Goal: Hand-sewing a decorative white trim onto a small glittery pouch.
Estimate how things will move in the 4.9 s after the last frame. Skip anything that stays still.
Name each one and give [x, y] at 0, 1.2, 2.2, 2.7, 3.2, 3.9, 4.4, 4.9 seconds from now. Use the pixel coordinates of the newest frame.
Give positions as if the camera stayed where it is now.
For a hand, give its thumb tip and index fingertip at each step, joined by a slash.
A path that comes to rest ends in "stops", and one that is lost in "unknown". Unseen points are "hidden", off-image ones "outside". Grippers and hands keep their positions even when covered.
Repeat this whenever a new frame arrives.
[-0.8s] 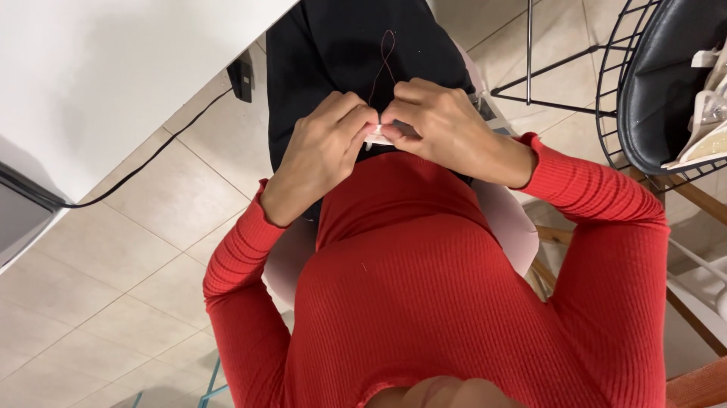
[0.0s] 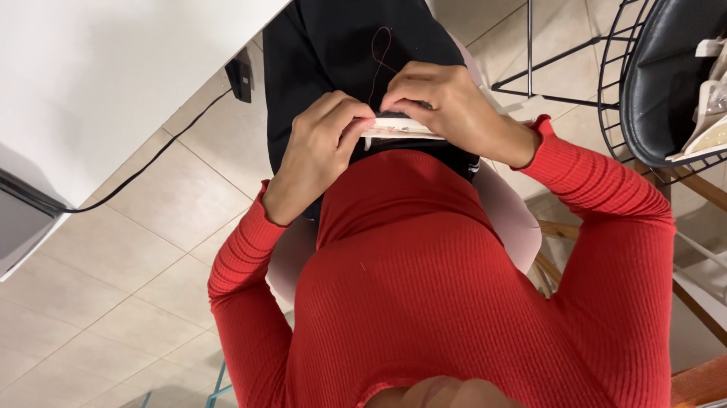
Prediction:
glittery pouch with white trim: [409, 128] [413, 130] [432, 109] [433, 110] [397, 126] [387, 126] [436, 104] [439, 74]
sewing needle with red thread: [378, 112] [378, 112] [375, 181] [638, 363] [383, 114] [380, 110] [406, 152] [426, 187]
left hand: [366, 120]/[369, 120] [367, 121]/[371, 122] [343, 110]/[342, 110] [346, 115]/[347, 117] [349, 119]/[356, 118] [366, 112]/[368, 112] [358, 105]/[360, 109] [366, 121]/[369, 118]
right hand: [390, 110]/[384, 107] [389, 112]/[378, 109] [418, 180]/[403, 183] [639, 383]/[639, 355] [389, 120]/[389, 114] [388, 111]/[393, 105] [436, 146]/[414, 154] [439, 167]/[423, 167]

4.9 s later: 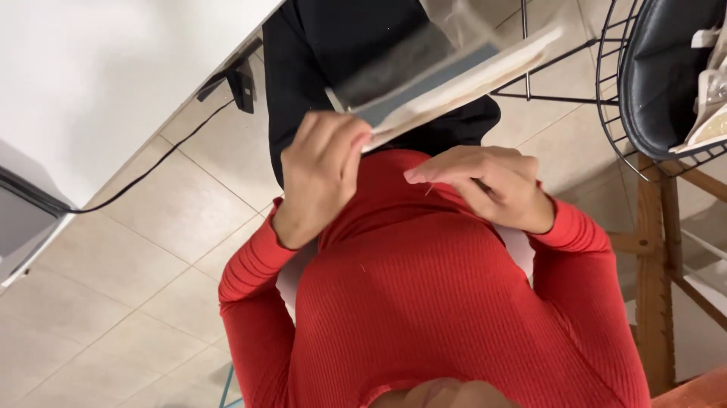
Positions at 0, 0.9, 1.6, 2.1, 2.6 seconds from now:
glittery pouch with white trim: [437, 77] [375, 66] [367, 68] stops
sewing needle with red thread: [427, 187] [375, 116] stops
left hand: [367, 124]/[370, 121] [362, 105]/[361, 104] [367, 107]/[365, 100] [363, 106]/[361, 104] [368, 110]/[367, 106]
right hand: [439, 167]/[424, 168] [383, 121]/[382, 120] stops

